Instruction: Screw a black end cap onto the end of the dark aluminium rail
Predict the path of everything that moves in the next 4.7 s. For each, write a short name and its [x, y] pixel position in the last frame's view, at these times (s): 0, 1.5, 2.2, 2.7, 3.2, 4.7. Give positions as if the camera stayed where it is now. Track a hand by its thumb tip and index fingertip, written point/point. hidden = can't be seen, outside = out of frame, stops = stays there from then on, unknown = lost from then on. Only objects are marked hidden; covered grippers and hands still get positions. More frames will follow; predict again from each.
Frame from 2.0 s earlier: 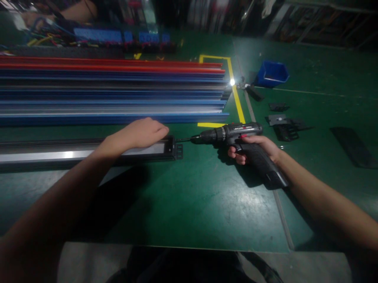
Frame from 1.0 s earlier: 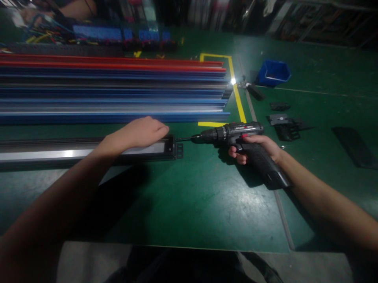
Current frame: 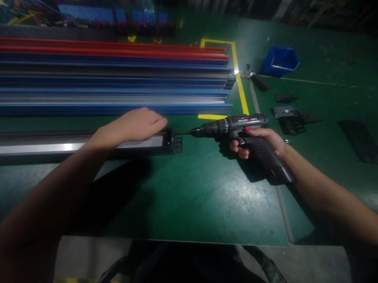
right hand: [248, 131]/[235, 141] [247, 132]/[236, 142] [248, 133]/[234, 141] [246, 139]/[237, 145] [246, 140]/[237, 144] [248, 137]/[236, 146]

